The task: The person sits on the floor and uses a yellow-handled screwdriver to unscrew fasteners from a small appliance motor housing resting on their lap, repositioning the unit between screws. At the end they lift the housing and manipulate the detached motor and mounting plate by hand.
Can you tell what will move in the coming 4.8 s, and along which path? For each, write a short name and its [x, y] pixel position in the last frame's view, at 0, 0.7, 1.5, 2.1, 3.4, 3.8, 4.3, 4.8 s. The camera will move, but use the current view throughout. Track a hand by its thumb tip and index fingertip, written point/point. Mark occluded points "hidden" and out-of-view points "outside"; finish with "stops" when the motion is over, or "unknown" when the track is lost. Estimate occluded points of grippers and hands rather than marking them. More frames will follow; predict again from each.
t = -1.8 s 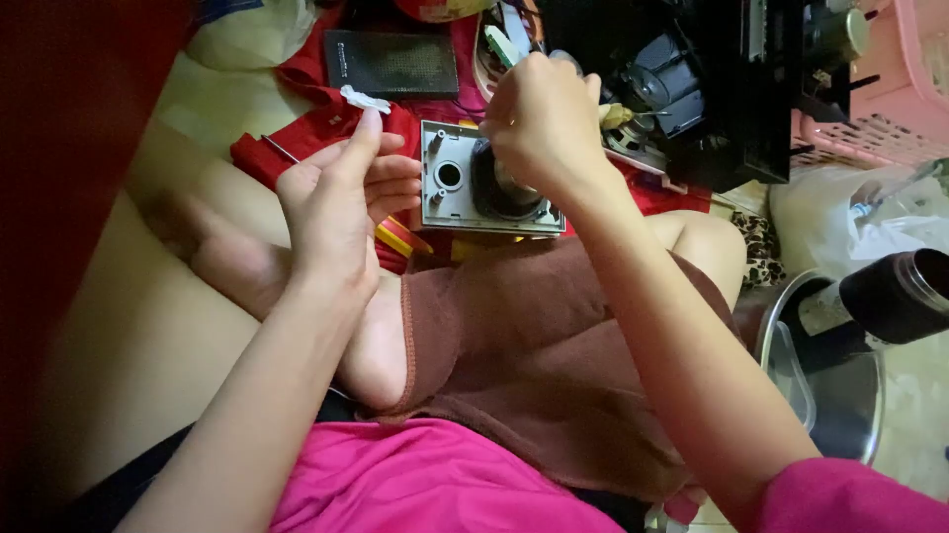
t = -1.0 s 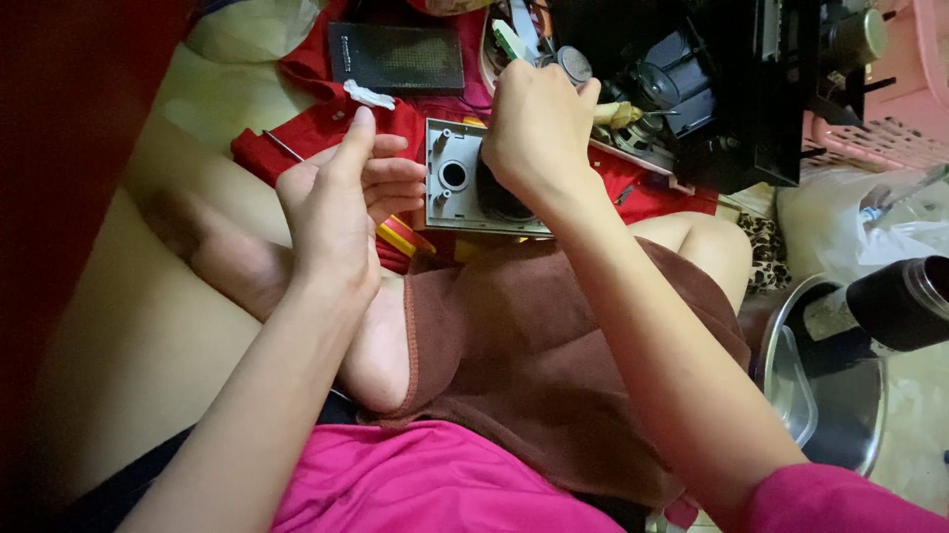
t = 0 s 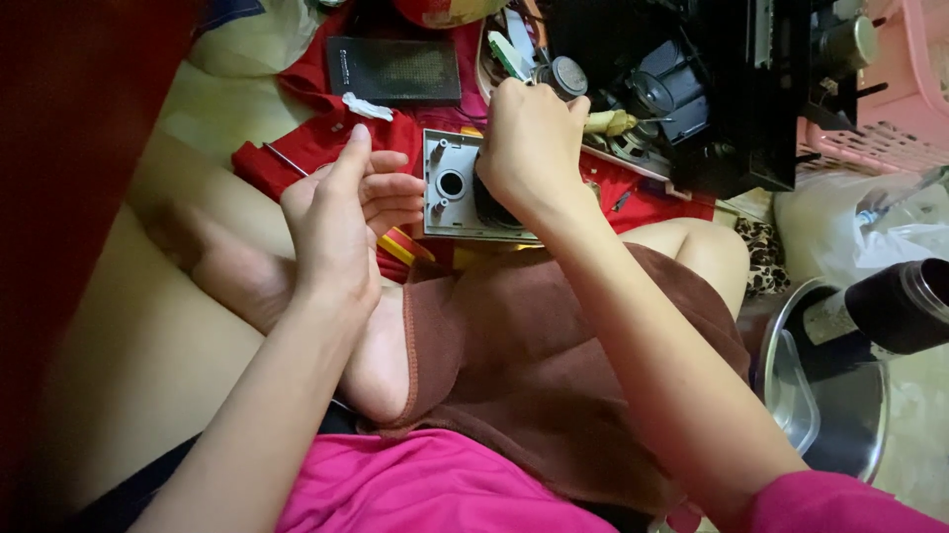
yellow and red screwdriver: [390, 241] [390, 241] [390, 241] [390, 241] [451, 240] [524, 270] [719, 292] [733, 233]
left hand: [353, 133]/[395, 163] [360, 129]/[395, 161] [370, 138]/[397, 157] [378, 150]/[373, 153] [454, 264]/[481, 227] [535, 294]/[563, 250] [601, 277]/[606, 234] [568, 244]/[580, 216]
right hand: [505, 137]/[503, 138] [517, 135]/[510, 120] [640, 157]/[651, 159] [633, 207]/[635, 225] [562, 289]/[577, 233] [557, 279]/[558, 249] [739, 264]/[729, 292] [745, 198]/[747, 221]

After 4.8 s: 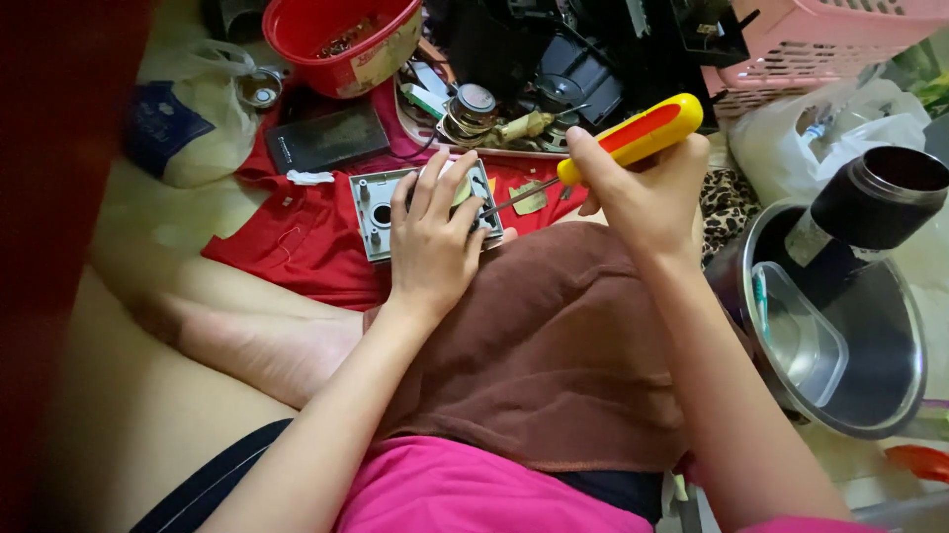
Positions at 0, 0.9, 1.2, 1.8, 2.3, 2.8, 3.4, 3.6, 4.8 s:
yellow and red screwdriver: [578, 167] [567, 170] [564, 163] [534, 156] [547, 149] [541, 157] [547, 169] [532, 173] [527, 180]
left hand: [487, 228]/[480, 201] [484, 226]/[479, 207] [485, 225]/[475, 216] [477, 223]/[469, 220] [477, 224]/[471, 218] [479, 223]/[472, 222] [481, 220]/[477, 218] [478, 218]/[472, 217] [474, 222]/[466, 220]
right hand: [573, 136]/[594, 153] [570, 137]/[585, 147] [557, 133]/[577, 143] [514, 149]/[529, 147] [512, 148]/[545, 160] [524, 163]/[558, 120] [538, 139]/[614, 145] [553, 181]/[552, 137] [553, 188]/[549, 121]

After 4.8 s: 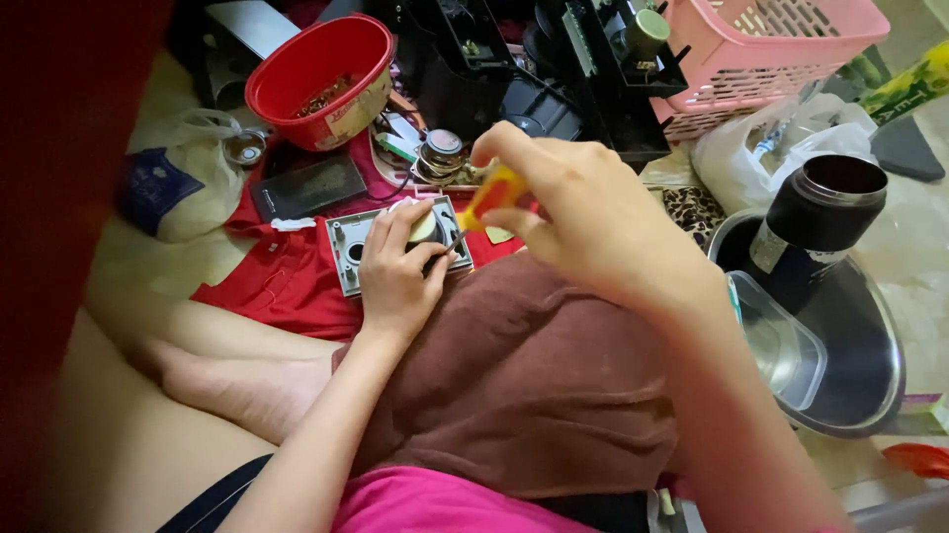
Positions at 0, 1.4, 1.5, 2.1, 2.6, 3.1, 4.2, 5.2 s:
yellow and red screwdriver: [477, 213] [490, 218] [496, 215] [489, 222] [487, 227] [483, 225] [487, 224] [496, 230]
right hand: [500, 219]/[487, 161] [504, 219]/[534, 178] [498, 205]/[573, 183] [508, 223]/[516, 183] [514, 230]/[517, 184] [485, 229]/[531, 191] [511, 225]/[551, 195] [501, 223]/[553, 210]

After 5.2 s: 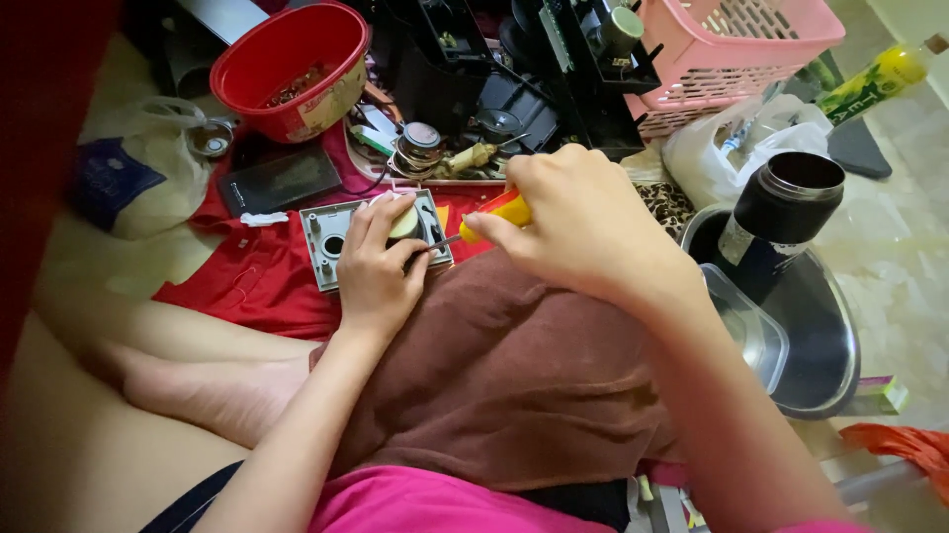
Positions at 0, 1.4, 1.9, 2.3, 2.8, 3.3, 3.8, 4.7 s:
yellow and red screwdriver: [476, 227] [469, 221] [455, 220] [468, 215] [464, 218] [469, 222] [468, 225] [486, 232]
right hand: [480, 219]/[532, 206] [475, 207]/[495, 200] [495, 226]/[471, 202] [477, 217]/[494, 180] [477, 224]/[480, 192] [487, 232]/[490, 184] [471, 210]/[501, 198] [493, 200]/[537, 208]

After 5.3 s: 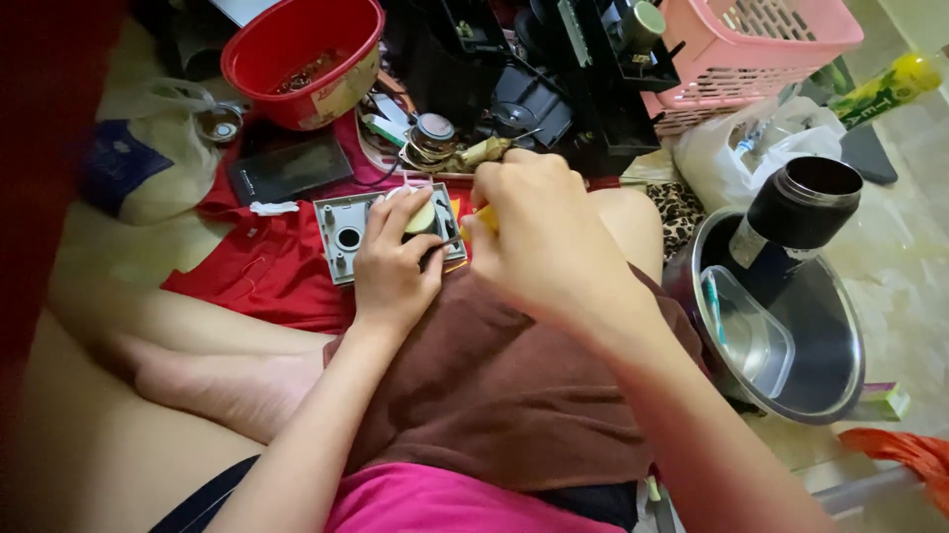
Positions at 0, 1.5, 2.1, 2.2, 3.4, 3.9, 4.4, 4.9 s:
yellow and red screwdriver: [473, 224] [589, 186] [574, 177] [578, 179] [470, 159] [468, 158] [464, 157] [453, 152]
gray housing with round motor: [390, 232] [392, 238] [390, 242] [389, 242] [386, 251] [386, 251] [391, 255] [383, 254]
left hand: [437, 249]/[439, 246] [443, 251]/[441, 250] [440, 252]/[440, 250] [442, 252]/[442, 249] [421, 249]/[412, 219] [422, 247]/[413, 217] [436, 224]/[425, 222] [452, 180]/[446, 179]
right hand: [474, 225]/[486, 211] [615, 186]/[619, 179] [617, 169]/[621, 175] [624, 165]/[628, 175] [480, 121]/[500, 134] [475, 123]/[495, 135] [461, 132]/[485, 135] [443, 129]/[476, 107]

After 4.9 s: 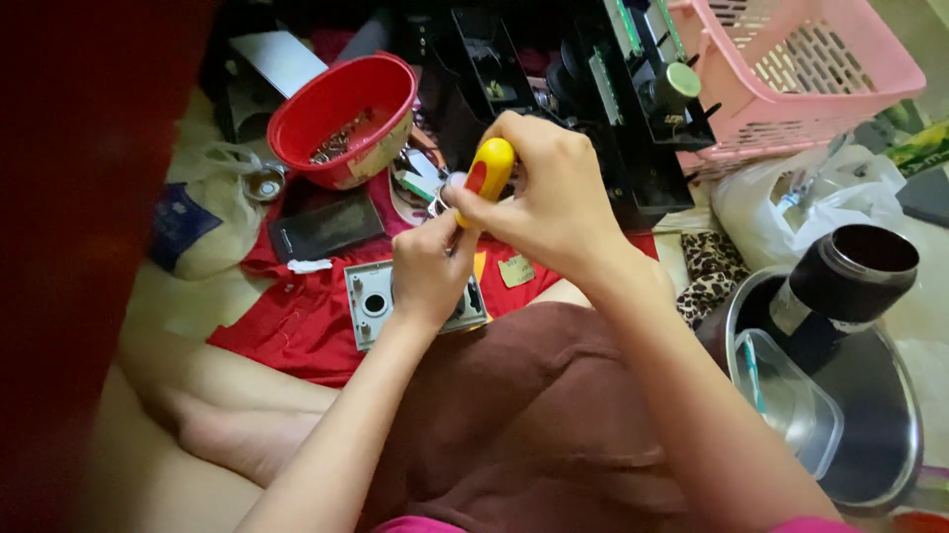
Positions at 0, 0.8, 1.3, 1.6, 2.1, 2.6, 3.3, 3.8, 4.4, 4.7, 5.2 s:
gray housing with round motor: [415, 301] [415, 301] [415, 301] [415, 301] [415, 301] [394, 284] [403, 302] stops
left hand: [473, 226]/[467, 224] [466, 236]/[461, 221] [471, 227]/[458, 205] [486, 215]/[469, 201] [497, 209]/[488, 207] [517, 234]/[487, 203] [503, 261]/[450, 232] [471, 238]/[460, 233] [464, 222]/[461, 231] stops
right hand: [457, 190]/[491, 167] [472, 193]/[503, 160] [466, 193]/[488, 164] [460, 203]/[474, 159] [460, 219]/[476, 182] [457, 184]/[505, 177] [456, 178]/[506, 167] [484, 196]/[468, 164] [466, 184]/[490, 149] [473, 191]/[482, 151] [485, 180]/[494, 147]

